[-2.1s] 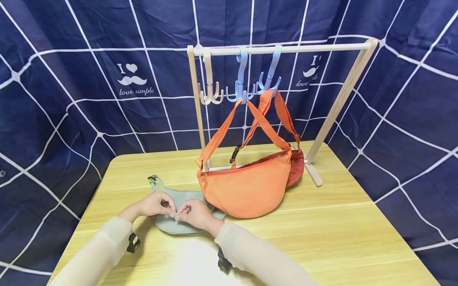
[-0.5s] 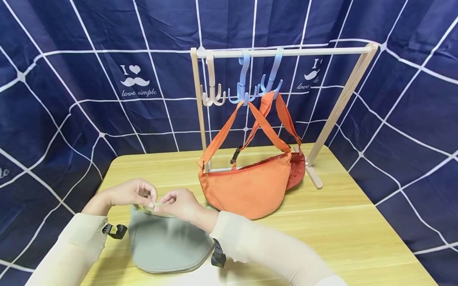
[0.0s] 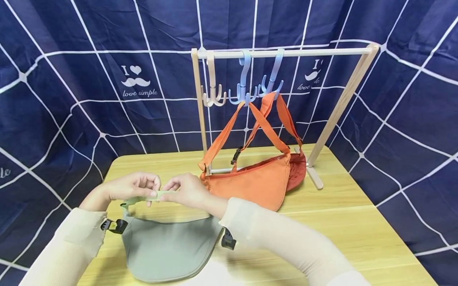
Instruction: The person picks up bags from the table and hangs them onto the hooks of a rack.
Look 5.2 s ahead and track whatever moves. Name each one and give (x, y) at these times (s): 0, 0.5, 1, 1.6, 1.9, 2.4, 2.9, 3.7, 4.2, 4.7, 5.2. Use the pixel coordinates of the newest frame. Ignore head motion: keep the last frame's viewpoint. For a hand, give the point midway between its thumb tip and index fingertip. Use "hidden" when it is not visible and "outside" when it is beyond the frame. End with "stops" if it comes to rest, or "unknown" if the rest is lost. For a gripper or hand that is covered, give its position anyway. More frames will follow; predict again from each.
gray-green shoulder bag: (169, 248) (168, 249) (167, 248) (162, 240) (157, 231) (144, 215) (136, 208) (143, 211) (151, 209) (161, 202) (175, 192)
left hand: (160, 196) (164, 185) (158, 172) (140, 156) (128, 147) (111, 135) (93, 130) (94, 130) (116, 131) (139, 122) (158, 109)
right hand: (167, 197) (173, 187) (169, 175) (152, 160) (142, 152) (125, 142) (109, 137) (108, 136) (130, 135) (154, 122) (170, 107)

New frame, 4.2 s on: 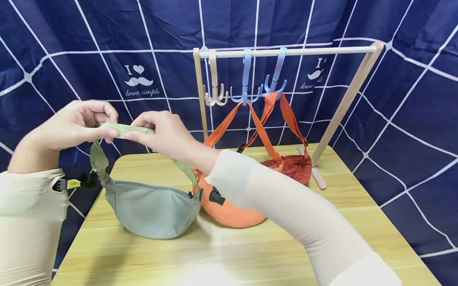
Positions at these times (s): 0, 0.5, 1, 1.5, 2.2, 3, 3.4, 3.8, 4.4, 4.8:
gray-green shoulder bag: (153, 208) (164, 201) (178, 191) (184, 187) (198, 185) (207, 186) (209, 188) stops
left hand: (119, 131) (142, 122) (160, 109) (176, 96) (197, 83) (206, 83) (206, 89) (206, 94) (206, 102) (200, 105)
right hand: (133, 134) (156, 122) (173, 106) (189, 93) (210, 81) (219, 83) (219, 89) (219, 93) (218, 96) (222, 97)

